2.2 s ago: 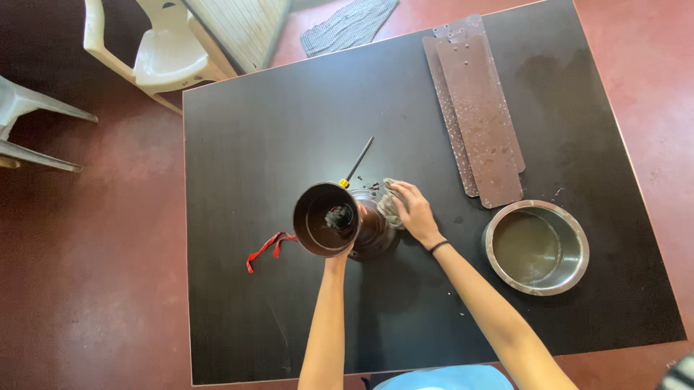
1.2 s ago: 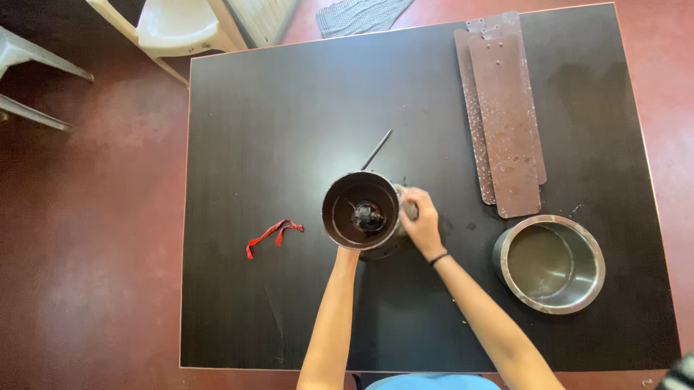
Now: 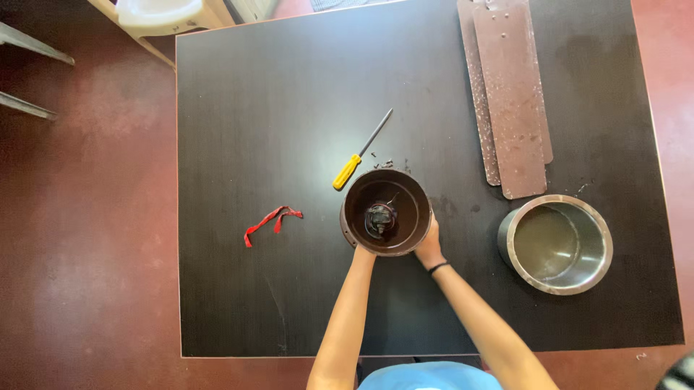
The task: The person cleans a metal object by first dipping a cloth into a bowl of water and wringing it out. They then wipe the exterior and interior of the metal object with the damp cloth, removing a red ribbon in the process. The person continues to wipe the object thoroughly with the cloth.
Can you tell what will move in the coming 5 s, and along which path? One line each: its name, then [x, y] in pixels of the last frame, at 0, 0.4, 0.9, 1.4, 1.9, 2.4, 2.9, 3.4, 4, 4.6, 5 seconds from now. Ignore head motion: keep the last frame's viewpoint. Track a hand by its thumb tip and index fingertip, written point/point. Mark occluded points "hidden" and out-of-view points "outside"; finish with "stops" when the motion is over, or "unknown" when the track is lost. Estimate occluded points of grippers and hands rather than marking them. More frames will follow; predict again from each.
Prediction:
brown ceiling fan motor with rod and canopy: [384, 216] [387, 219] [395, 221] [380, 219] [384, 224] [388, 225] [394, 229] [392, 226] [402, 222] [407, 237] [411, 232]
grey cleaning cloth: hidden hidden hidden [437, 257] [458, 243] [446, 241] [444, 238] [377, 277] [309, 221] [358, 187] [364, 200]
left hand: [391, 219]/[389, 203] [390, 218]/[389, 202] [391, 218]/[390, 201] [392, 217]/[379, 197] [405, 226]/[405, 211] [399, 227]/[396, 206] [392, 235]/[381, 207] [373, 265]/[373, 251] [305, 219]/[303, 208] [369, 202]/[371, 186] [370, 217]/[374, 202]
right hand: [405, 222]/[410, 207] [377, 193]/[369, 182] [406, 235]/[406, 220] [439, 257]/[437, 245] [460, 237]/[461, 226] [448, 234]/[449, 222] [447, 233]/[448, 221] [392, 272]/[393, 265] [395, 216]/[392, 212] [403, 222]/[406, 236] [410, 217]/[412, 232]

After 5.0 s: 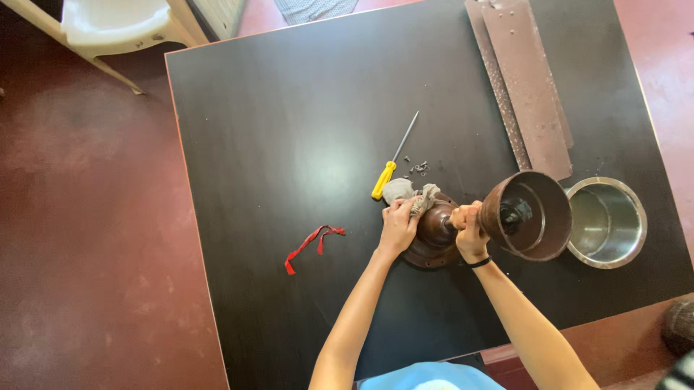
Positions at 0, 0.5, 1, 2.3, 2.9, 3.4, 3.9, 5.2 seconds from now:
brown ceiling fan motor with rod and canopy: [477, 221] [473, 226] [465, 229] [483, 233] [486, 238] [451, 234] [461, 238] [456, 237]
grey cleaning cloth: [410, 196] [401, 233] [397, 260] [521, 224] [540, 194] [497, 215] [494, 202] [486, 210]
left hand: [419, 212]/[420, 197] [412, 259]/[416, 244] [391, 253]/[390, 247] [496, 242]/[464, 179] [489, 233]/[458, 177] [472, 206]/[466, 207] [493, 212]/[483, 202] [485, 216]/[472, 201]
right hand: [471, 206]/[470, 221] [460, 209]/[459, 223] [451, 211]/[451, 225] [516, 206]/[518, 178] [555, 187]/[553, 169] [475, 227]/[486, 215] [514, 162]/[490, 192] [504, 169]/[494, 201]

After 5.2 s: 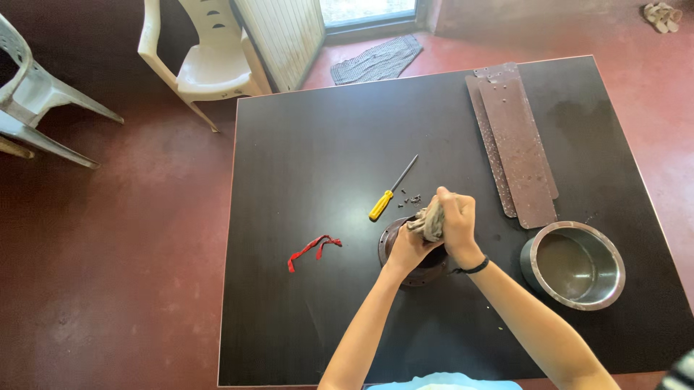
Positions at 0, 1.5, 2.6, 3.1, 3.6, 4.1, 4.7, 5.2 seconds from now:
brown ceiling fan motor with rod and canopy: [415, 251] [416, 246] [416, 248] [420, 251] [427, 249] [417, 238] stops
grey cleaning cloth: [428, 221] [443, 243] [444, 241] [437, 238] [489, 216] [497, 222] [498, 231] [467, 252]
left hand: [445, 238]/[435, 224] [464, 199]/[447, 164] [453, 193]/[435, 163] [455, 189]/[434, 161] [455, 184]/[434, 159] [379, 196]/[377, 184] [423, 237]/[407, 221] [414, 239]/[408, 230]
right hand: [442, 189]/[435, 215] [424, 243]/[429, 227] [430, 246]/[437, 221] [425, 244]/[431, 220] [501, 216]/[501, 204] [509, 217]/[507, 206] [506, 226]/[504, 214] [467, 241]/[470, 230]

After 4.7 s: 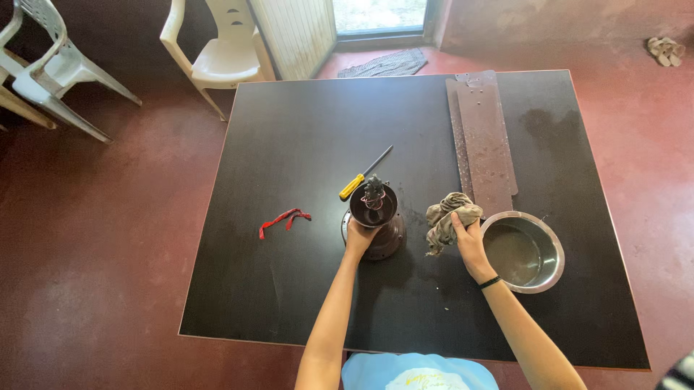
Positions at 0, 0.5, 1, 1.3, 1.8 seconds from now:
brown ceiling fan motor with rod and canopy: [374, 217] [372, 219] [368, 222] [355, 216] [333, 212]
grey cleaning cloth: [449, 220] [428, 243] [411, 250] [408, 238] [389, 228]
left hand: [384, 222]/[372, 206] [375, 223]/[371, 214] [370, 225]/[367, 219] [358, 215]/[352, 209] [335, 209]/[331, 206]
right hand: [455, 215]/[457, 206] [427, 233]/[434, 224] [396, 239]/[406, 231] [394, 233]/[409, 223] [378, 228]/[396, 216]

